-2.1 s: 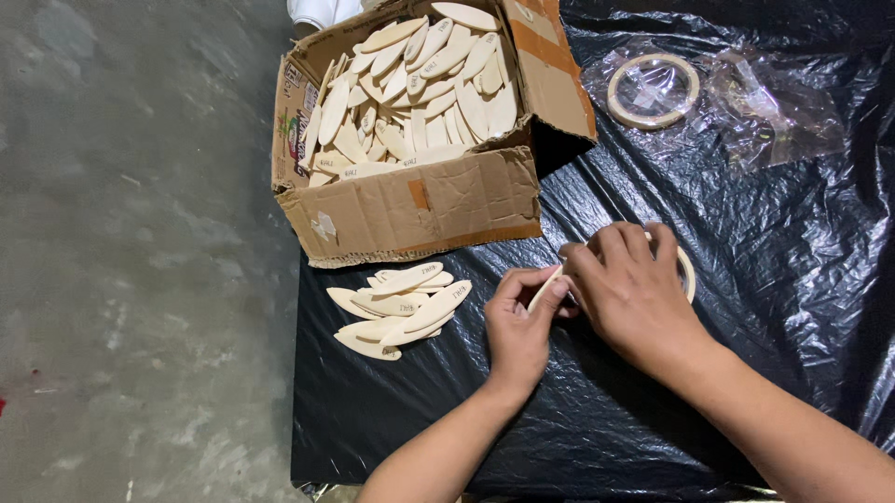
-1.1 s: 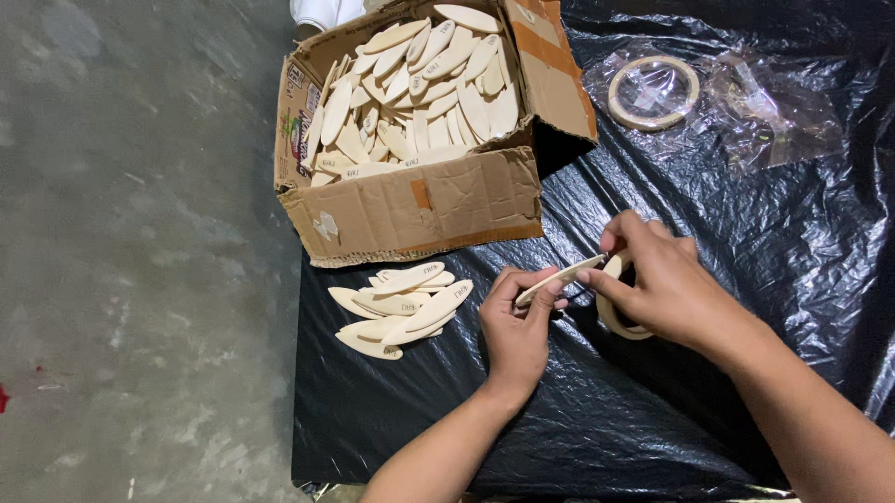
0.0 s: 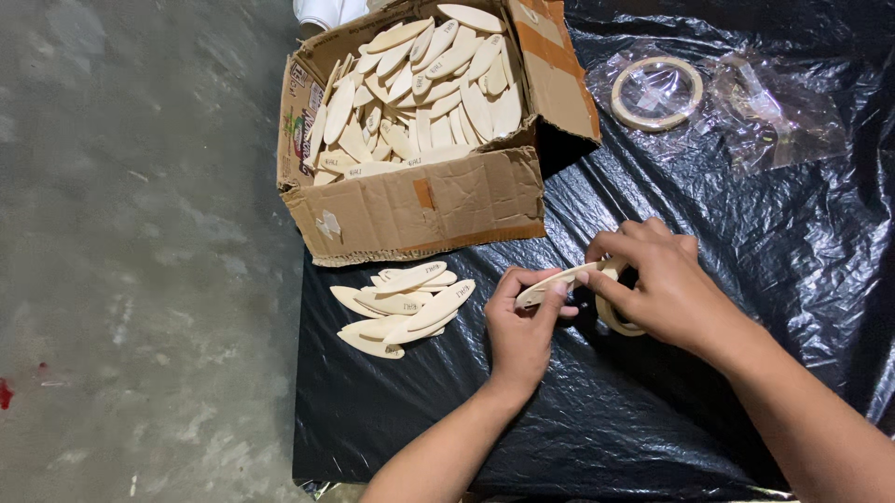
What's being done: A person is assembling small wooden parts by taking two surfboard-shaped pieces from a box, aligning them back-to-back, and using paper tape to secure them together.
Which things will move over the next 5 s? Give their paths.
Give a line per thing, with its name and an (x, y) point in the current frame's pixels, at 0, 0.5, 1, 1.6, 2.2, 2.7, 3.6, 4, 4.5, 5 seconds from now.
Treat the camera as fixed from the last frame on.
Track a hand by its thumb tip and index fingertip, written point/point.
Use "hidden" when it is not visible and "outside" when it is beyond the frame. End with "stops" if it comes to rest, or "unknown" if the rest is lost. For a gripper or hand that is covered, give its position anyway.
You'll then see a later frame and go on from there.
pair of surfboard-shaped wooden pieces: (559, 282) (560, 284) (564, 290) (557, 286) (558, 291) (558, 290) (549, 305) (543, 300) (531, 298) (524, 303)
roll of cream paper tape: (625, 298) (623, 297) (613, 294) (630, 290) (635, 292) (636, 291) (605, 285) (603, 285) (574, 264) (575, 275)
left hand: (560, 282)/(559, 280) (565, 285)/(555, 279) (564, 282)/(556, 291) (553, 278)/(547, 290) (559, 281)/(551, 292) (558, 282)/(551, 292) (573, 298)/(563, 302) (569, 292)/(557, 298) (552, 283)/(543, 286) (522, 265)/(522, 275)
right hand: (582, 275)/(588, 270) (584, 282)/(593, 277) (582, 314)/(590, 260) (591, 275)/(588, 264) (590, 271)/(592, 272) (592, 271)/(592, 270) (581, 312)/(574, 281) (576, 294)/(570, 292) (560, 281)/(570, 289) (546, 305)/(556, 304)

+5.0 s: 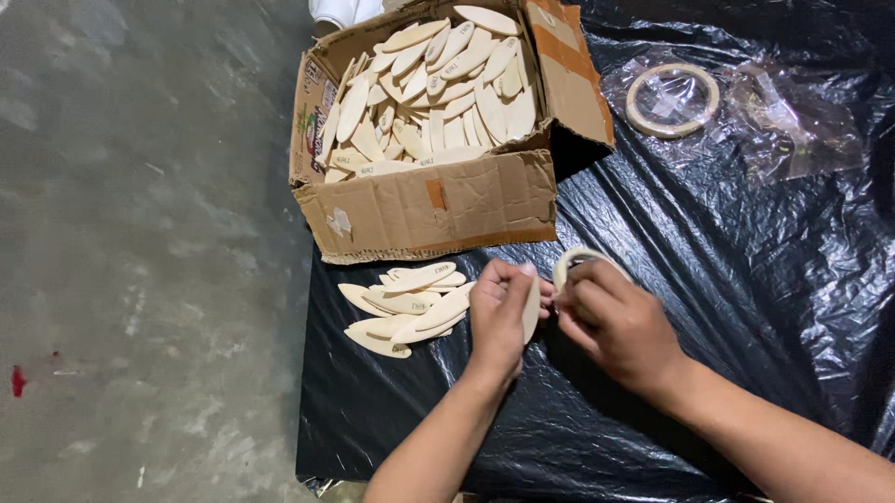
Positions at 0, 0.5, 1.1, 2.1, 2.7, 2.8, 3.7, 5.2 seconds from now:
pair of surfboard-shaped wooden pieces: (531, 305) (526, 294) (520, 286) (523, 294) (521, 292) (529, 295) (548, 288) (558, 281)
roll of cream paper tape: (585, 277) (578, 255) (589, 269) (610, 321) (602, 312) (605, 306) (612, 323) (605, 321)
left hand: (531, 266)/(530, 276) (534, 275)/(526, 259) (557, 276)/(530, 261) (556, 278)/(529, 270) (540, 269)/(521, 264) (520, 268)/(526, 265) (540, 268)/(541, 262) (555, 281)/(554, 268)
right hand: (555, 306)/(565, 306) (555, 288)/(546, 268) (556, 302)/(550, 272) (565, 299)/(600, 277) (558, 286)/(572, 295) (574, 274)/(580, 281) (565, 284)/(570, 291) (565, 272)/(576, 294)

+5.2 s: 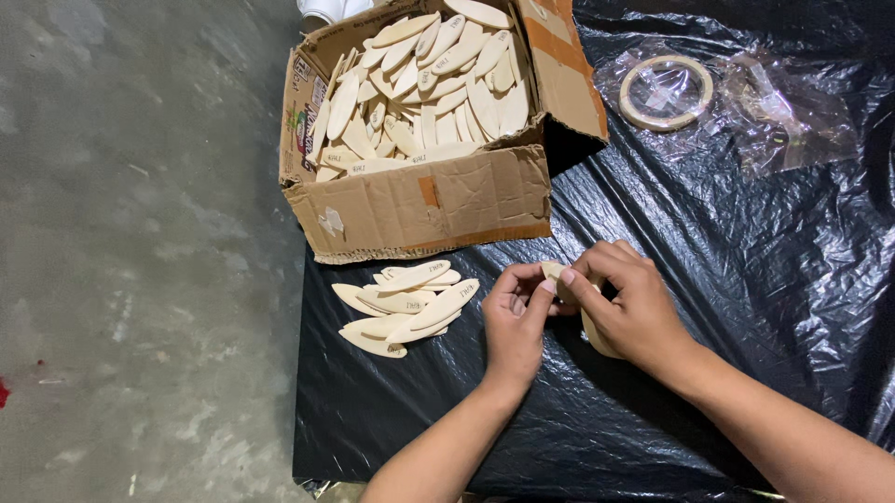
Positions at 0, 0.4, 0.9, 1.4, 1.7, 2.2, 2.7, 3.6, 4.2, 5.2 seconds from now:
roll of cream paper tape: (604, 320) (603, 320) (602, 321) (602, 321) (602, 321) (601, 316) (602, 300) (609, 299) (611, 301) (620, 289)
left hand: (554, 280)/(553, 267) (550, 280)/(550, 267) (547, 279)/(545, 265) (550, 280)/(549, 268) (551, 283)/(550, 270) (561, 286)/(554, 273) (558, 283)/(555, 287) (554, 287)/(545, 293) (557, 292)/(549, 293) (550, 285)/(533, 297)
right hand: (564, 271)/(574, 293) (563, 274)/(573, 292) (562, 276)/(572, 294) (564, 274)/(573, 291) (564, 274)/(574, 292) (563, 279)/(577, 295) (563, 286)/(581, 295) (574, 287)/(589, 293) (572, 283)/(586, 295) (583, 300)/(594, 284)

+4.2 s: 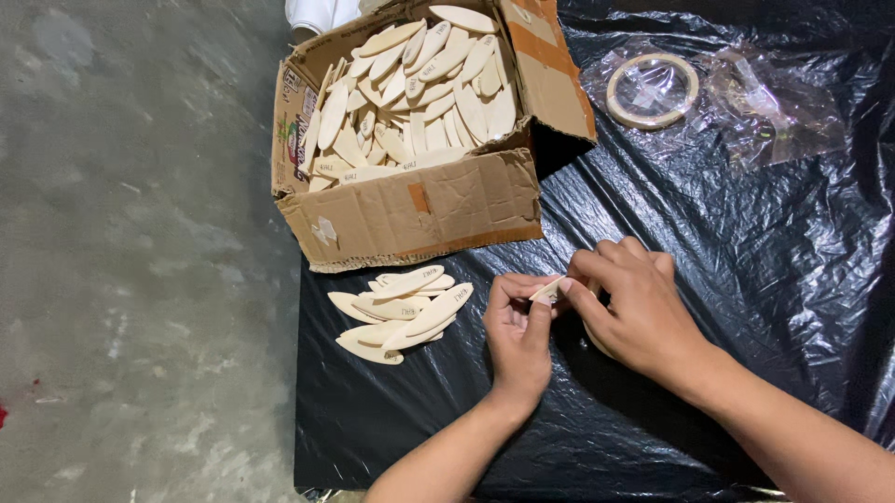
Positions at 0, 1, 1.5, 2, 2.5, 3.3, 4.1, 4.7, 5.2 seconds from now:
pair of surfboard-shaped wooden pieces: (548, 292) (557, 285) (560, 292) (564, 296) (555, 297) (546, 287) (545, 270) stops
roll of cream paper tape: (601, 300) (610, 288) (649, 284) (653, 285) (616, 284) (594, 294) (601, 265) (602, 275) (602, 272)
left hand: (548, 294)/(540, 295) (541, 287)/(525, 299) (556, 292)/(540, 305) (568, 298)/(551, 311) (569, 299)/(541, 303) (550, 279)/(550, 280) (539, 268)/(536, 270) stops
right hand: (562, 284)/(577, 295) (573, 300)/(584, 285) (583, 284)/(592, 289) (584, 292)/(597, 289) (572, 293)/(575, 281) (565, 308)/(582, 263) (572, 262)/(582, 254) (566, 259)/(569, 252) (570, 262)/(570, 251)

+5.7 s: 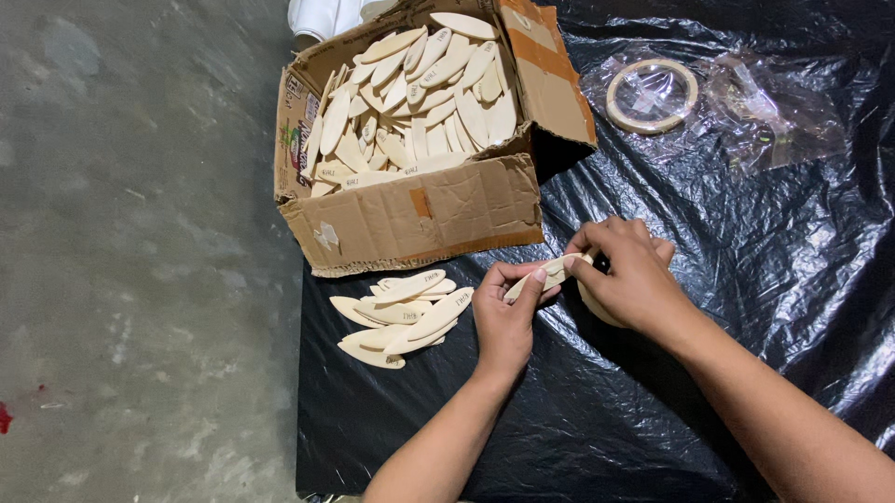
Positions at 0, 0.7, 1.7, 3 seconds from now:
roll of cream paper tape: (606, 291) (597, 286) (599, 270) (597, 274)
left hand: (542, 271)/(536, 273) (549, 271)/(534, 272) (544, 277)/(544, 279) (559, 280)/(553, 282)
right hand: (568, 267)/(571, 258) (563, 270)/(567, 260) (571, 276)/(577, 270) (571, 288)/(580, 282)

